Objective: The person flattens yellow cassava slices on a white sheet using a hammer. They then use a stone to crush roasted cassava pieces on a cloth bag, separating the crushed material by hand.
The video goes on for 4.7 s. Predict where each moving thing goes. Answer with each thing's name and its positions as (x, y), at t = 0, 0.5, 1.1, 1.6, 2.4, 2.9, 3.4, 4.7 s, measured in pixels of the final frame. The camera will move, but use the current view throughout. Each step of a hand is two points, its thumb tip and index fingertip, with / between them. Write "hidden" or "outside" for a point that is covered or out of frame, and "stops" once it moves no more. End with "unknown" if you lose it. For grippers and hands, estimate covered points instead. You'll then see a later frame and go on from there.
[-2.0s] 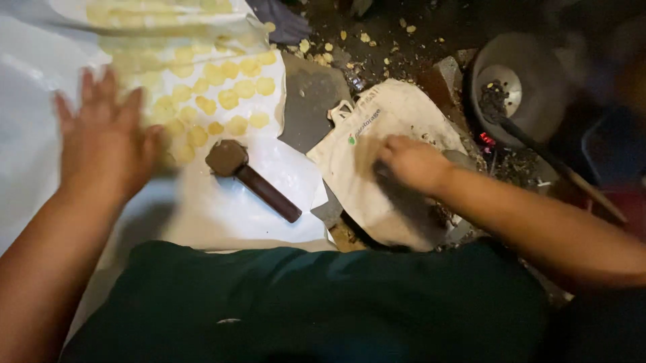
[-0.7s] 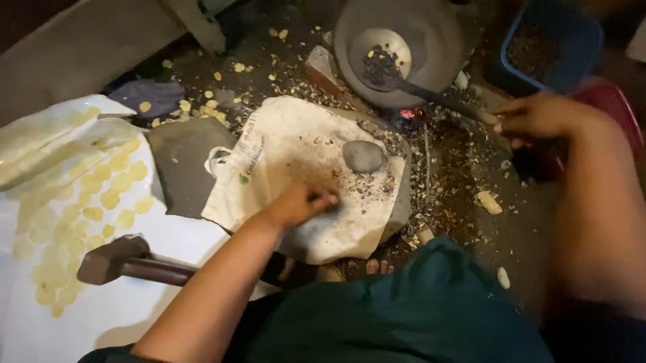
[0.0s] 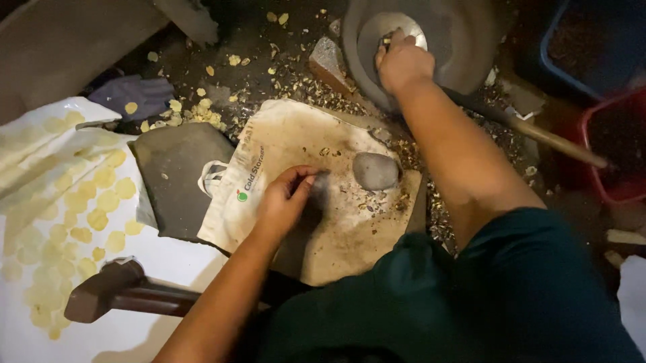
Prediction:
round grey stone: (376, 170) (376, 170) (362, 195) (366, 184) (351, 190) (345, 176) (325, 192) (329, 183)
handful of roasted pieces with yellow kernels: (389, 42) (401, 63) (295, 246) (278, 250) (254, 268) (240, 280) stops
left hand: (310, 178)/(317, 172) (316, 147)/(326, 138) (334, 194)/(336, 185) (339, 200)/(334, 189) (326, 200)/(320, 190) (311, 196)/(311, 191) (309, 197)/(304, 182) (305, 201)/(307, 192)
right hand: (381, 47)/(398, 36) (404, 51)/(400, 45) (367, 217)/(360, 184) (358, 203)/(356, 174) (342, 210)/(345, 180) (338, 196)/(344, 170) (326, 211)/(319, 183) (326, 203)/(325, 174)

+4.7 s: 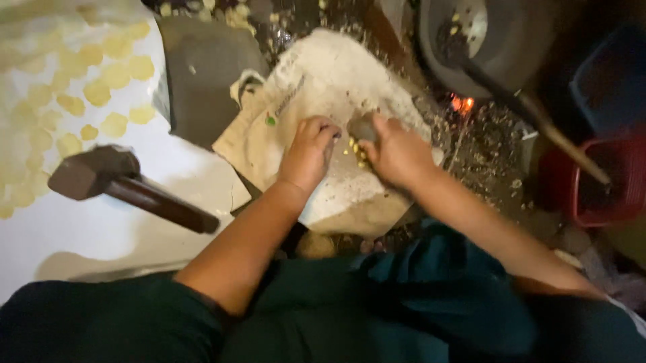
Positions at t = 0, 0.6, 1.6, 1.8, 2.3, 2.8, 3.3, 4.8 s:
round grey stone: (364, 128) (364, 121) (358, 116) (360, 135) (359, 118) (398, 116) (387, 136) (410, 126)
left hand: (334, 139)/(340, 131) (335, 138)/(341, 128) (324, 140)/(332, 134) (338, 129)/(340, 106) (336, 147)/(332, 114) (358, 152)/(364, 142) (353, 148)/(354, 129) (340, 141)/(347, 133)
right hand: (364, 144)/(369, 115) (361, 139)/(369, 109) (357, 136)/(362, 110) (357, 150)/(359, 119) (357, 131)/(361, 101) (389, 130)/(398, 103) (385, 152)/(389, 123) (373, 148)/(378, 144)

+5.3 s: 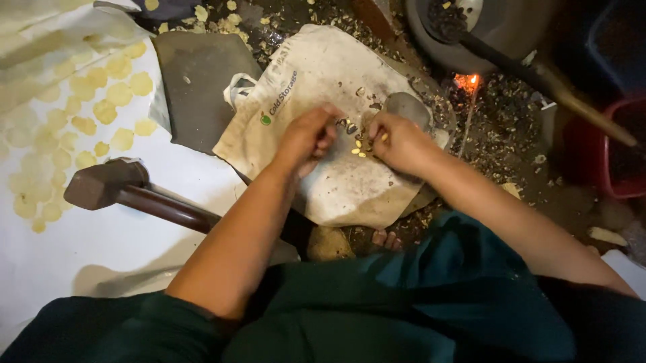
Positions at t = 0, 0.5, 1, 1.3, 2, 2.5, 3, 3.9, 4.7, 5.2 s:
hammer with dark wooden handle: (130, 195) (130, 195) (130, 195) (130, 195) (146, 164) (174, 110) (162, 92) (131, 111) (200, 170) (137, 122)
handful of roasted pieces with yellow kernels: (359, 147) (374, 136) (348, 141) (299, 115) (149, 153) (71, 172) stops
left hand: (329, 112)/(338, 117) (343, 140)/(348, 139) (330, 124)/(344, 122) (297, 81)/(310, 103) (90, 152)/(85, 144) (135, 114)/(124, 95) (101, 147)/(79, 135) (62, 149)/(61, 133) (61, 174)/(60, 167) (113, 154)/(91, 138)
right hand: (374, 147)/(371, 139) (368, 151)/(369, 141) (350, 146)/(353, 136) (367, 104)/(366, 89) (139, 186)/(160, 167) (159, 126)/(188, 116) (145, 113)/(170, 98) (124, 131)/(146, 113) (187, 182)/(209, 175) (129, 154)/(143, 151)

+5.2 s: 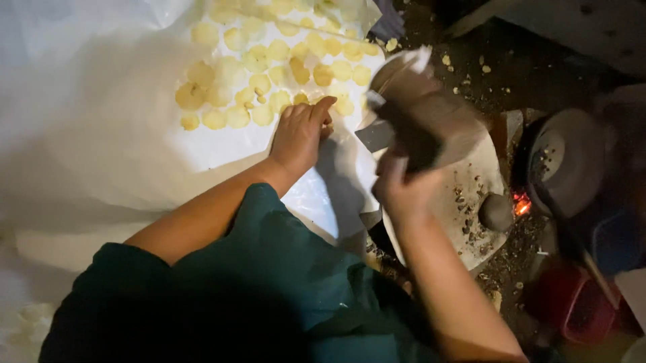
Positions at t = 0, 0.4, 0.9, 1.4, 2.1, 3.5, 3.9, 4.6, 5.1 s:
hammer with dark wooden handle: (420, 131) (364, 119) (380, 109) (332, 123) (402, 108) (289, 129) (289, 138) (329, 163) (330, 166)
left hand: (327, 119)/(329, 100) (264, 103)/(265, 90) (306, 125)/(304, 118) (262, 100)/(265, 95) (288, 125)/(285, 103) (228, 113)/(219, 82) (236, 117)/(227, 78) (240, 72)/(238, 37) (301, 86)/(305, 64)
right hand: (396, 147)/(396, 148) (345, 134)/(364, 135) (359, 133)/(376, 138) (323, 144)/(344, 141) (357, 143)/(366, 140) (289, 149)/(309, 144) (287, 153)/(307, 141) (316, 179)/(334, 173) (578, 251)/(605, 247)

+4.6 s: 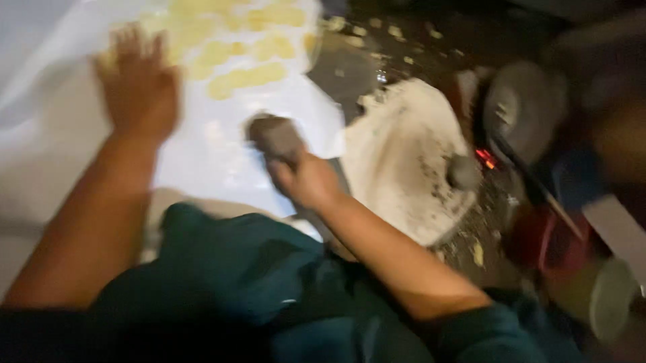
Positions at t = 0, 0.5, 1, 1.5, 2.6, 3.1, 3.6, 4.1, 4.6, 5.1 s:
round grey stone: (463, 171) (463, 171) (463, 171) (463, 171) (463, 171) (456, 169) (463, 186) (455, 177) (447, 174) (444, 173)
long-handled perforated ladle: (529, 171) (529, 171) (545, 172) (534, 170) (527, 171) stops
handful of roasted pieces with yellow kernels: hidden hidden hidden hidden (497, 118) (467, 147) (431, 181) (430, 174) (420, 167) (422, 165)
left hand: (169, 72)/(157, 35) (228, 75)/(226, 51) (432, 175)/(441, 147) (442, 200)/(451, 177) (456, 165)/(455, 145) (430, 176)/(427, 173) (426, 180)/(428, 176) (428, 178)/(429, 169) (420, 170)/(423, 164) (419, 169)/(423, 163)
right hand: (273, 169)/(291, 159) (538, 187)/(560, 178) (555, 203)/(547, 193) (553, 209)/(545, 193) (500, 105)/(499, 105) (453, 185)/(464, 157) (463, 190)/(472, 173) (457, 183)/(465, 164) (449, 181)/(456, 163) (448, 185)/(449, 161)

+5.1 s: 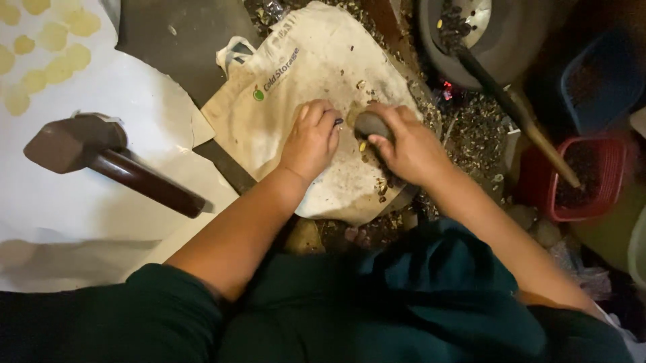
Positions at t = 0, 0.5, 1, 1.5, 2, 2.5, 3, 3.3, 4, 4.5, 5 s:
round grey stone: (371, 126) (389, 124) (378, 118) (369, 120) (357, 111) (349, 119) (355, 120) (366, 118) (362, 122) (357, 126) (351, 108)
handful of roasted pieces with yellow kernels: (339, 122) (358, 130) (338, 123) (353, 135) (338, 119) (338, 125) (339, 131) (345, 139) (339, 132) stops
left hand: (338, 128)/(339, 120) (355, 132)/(351, 123) (337, 130)/(339, 119) (343, 135)/(337, 113) (332, 127)/(332, 120) (325, 127)/(330, 112) (331, 125)/(331, 119) (337, 129)/(334, 115) (329, 122)/(333, 98) (349, 160)/(315, 101) (347, 158)/(319, 100)
right hand: (371, 143)/(368, 110) (382, 139)/(390, 109) (375, 132)/(381, 103) (366, 138)/(368, 104) (358, 135)/(363, 107) (352, 136)/(356, 103) (355, 137)/(356, 110) (358, 136)/(365, 104) (357, 137)/(364, 107) (351, 140)/(357, 110) (350, 125)/(357, 98)

